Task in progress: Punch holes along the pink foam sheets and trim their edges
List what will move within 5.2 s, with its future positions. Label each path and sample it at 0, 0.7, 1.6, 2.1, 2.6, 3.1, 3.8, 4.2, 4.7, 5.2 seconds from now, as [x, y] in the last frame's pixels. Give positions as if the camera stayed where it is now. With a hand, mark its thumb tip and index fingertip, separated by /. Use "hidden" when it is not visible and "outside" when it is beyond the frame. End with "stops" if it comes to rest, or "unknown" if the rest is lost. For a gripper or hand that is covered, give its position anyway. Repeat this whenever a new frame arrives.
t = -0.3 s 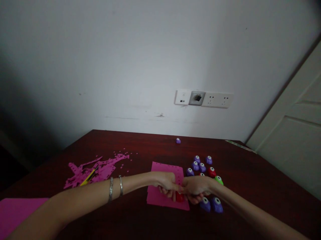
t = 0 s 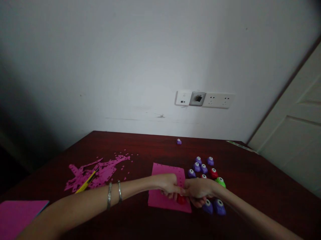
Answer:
red craft punch: [182, 199] [182, 196] [183, 197] [184, 192] [188, 185] [192, 181] [190, 182] [190, 182] [212, 170] [230, 178]
pink sheet with punched edges: [168, 183] [168, 183] [166, 183] [167, 180] [168, 175] [170, 176] [171, 163] [172, 161] [166, 162] [166, 182]
left hand: [188, 193]/[176, 200] [169, 192]/[169, 180] [169, 190]/[168, 181] [165, 168]/[164, 170] [159, 165]/[155, 163] [164, 167]/[162, 169] [161, 161]/[159, 161] [160, 158]/[159, 158] [156, 159]/[155, 159] [156, 178]/[159, 172]
right hand: [179, 195]/[191, 206] [182, 188]/[189, 201] [182, 203]/[184, 205] [185, 197]/[188, 203] [186, 190]/[193, 198] [190, 189]/[194, 193] [189, 190]/[194, 196] [189, 190]/[195, 196] [209, 175]/[215, 182] [227, 179]/[231, 186]

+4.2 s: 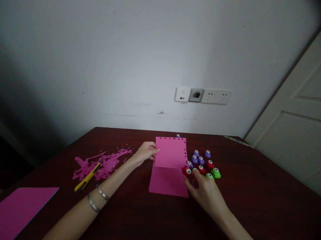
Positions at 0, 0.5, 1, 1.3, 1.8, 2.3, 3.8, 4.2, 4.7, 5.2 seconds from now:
red craft punch: [187, 171] [208, 160] [225, 168] [222, 169] stops
purple craft punch: [178, 136] [178, 136] [178, 136] [178, 136] [178, 136] [178, 136] [161, 143] [161, 162] [166, 174] [169, 177]
pink sheet with punched edges: [171, 153] [165, 154] [165, 172] [165, 173] [166, 173] [166, 173] [165, 172] [165, 174] stops
left hand: [160, 150]/[159, 150] [156, 151]/[155, 152] [156, 168]/[159, 164] [155, 170]/[156, 154] [156, 158]/[157, 154] [171, 137]/[170, 137] [161, 146]/[162, 145] [160, 166]/[163, 163] [165, 179]/[169, 176] [167, 182]/[172, 180]
right hand: [186, 178]/[191, 183] [205, 165]/[210, 171] [222, 170]/[226, 176] [220, 171]/[225, 177] [221, 165]/[224, 174] [188, 187]/[190, 194] [185, 187]/[188, 194] [185, 183]/[188, 192] [172, 187]/[171, 180] [171, 185]/[172, 184]

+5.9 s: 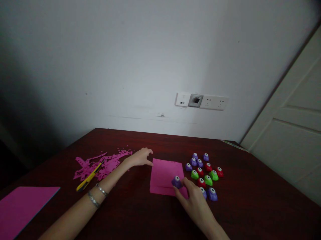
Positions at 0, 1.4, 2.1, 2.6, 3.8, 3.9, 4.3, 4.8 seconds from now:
purple craft punch: [177, 182] [183, 175] [187, 174] [185, 175] [186, 176] [186, 176] [186, 176] [180, 181]
pink sheet with punched edges: [165, 174] [164, 170] [164, 168] [165, 160] [167, 163] [167, 163] [168, 164] [167, 168]
left hand: [154, 166]/[153, 155] [155, 158]/[155, 159] [155, 157]/[154, 158] [153, 152]/[153, 152] [155, 153]/[155, 154] [156, 154]/[155, 154] [155, 155]/[155, 155] [156, 158]/[155, 158]
right hand: [177, 187]/[178, 189] [182, 179]/[182, 178] [185, 177]/[189, 181] [184, 180]/[187, 183] [183, 180]/[190, 185] [184, 179]/[190, 185] [184, 180]/[190, 186] [179, 185]/[184, 188]

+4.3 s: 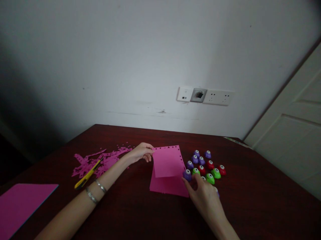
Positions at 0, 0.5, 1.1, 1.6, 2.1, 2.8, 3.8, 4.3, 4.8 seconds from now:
purple craft punch: [188, 175] [181, 179] [179, 184] [179, 186] [178, 188] [178, 189] [178, 190] stops
pink sheet with punched edges: [168, 162] [167, 167] [166, 173] stops
left hand: [156, 153]/[155, 152] [156, 155]/[155, 155] [158, 160]/[158, 155] [164, 185]/[167, 164] [163, 187]/[169, 165] [163, 187]/[170, 166] [169, 162]/[173, 160] [174, 174]/[170, 178] [187, 190]/[174, 192]
right hand: [185, 179]/[191, 185] [180, 184]/[185, 187] [179, 189]/[182, 190] [181, 193]/[182, 195] [182, 194]/[183, 198] [182, 195]/[182, 198] [181, 191]/[186, 196] [176, 182]/[187, 194] [179, 187]/[186, 193]

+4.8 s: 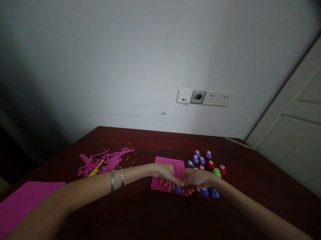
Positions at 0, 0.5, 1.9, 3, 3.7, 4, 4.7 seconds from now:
left hand: [187, 188]/[174, 190] [186, 187]/[173, 191] [186, 190]/[174, 190] [172, 181]/[166, 175] [173, 181]/[166, 175] [172, 181]/[166, 176] [183, 186]/[172, 189]

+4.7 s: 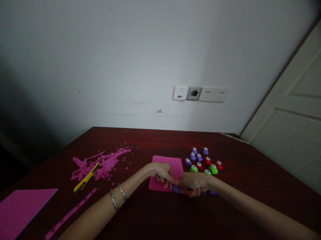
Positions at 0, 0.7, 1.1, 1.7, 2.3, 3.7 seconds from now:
left hand: [181, 186]/[169, 189] [179, 185]/[170, 184] [169, 179]/[169, 176] [171, 179]/[169, 177] [170, 177]/[170, 178] [177, 187]/[170, 191]
right hand: [179, 181]/[183, 185] [178, 184]/[185, 192] [176, 184]/[180, 190] [176, 189]/[178, 190] [175, 190]/[178, 190] [174, 179]/[177, 187]

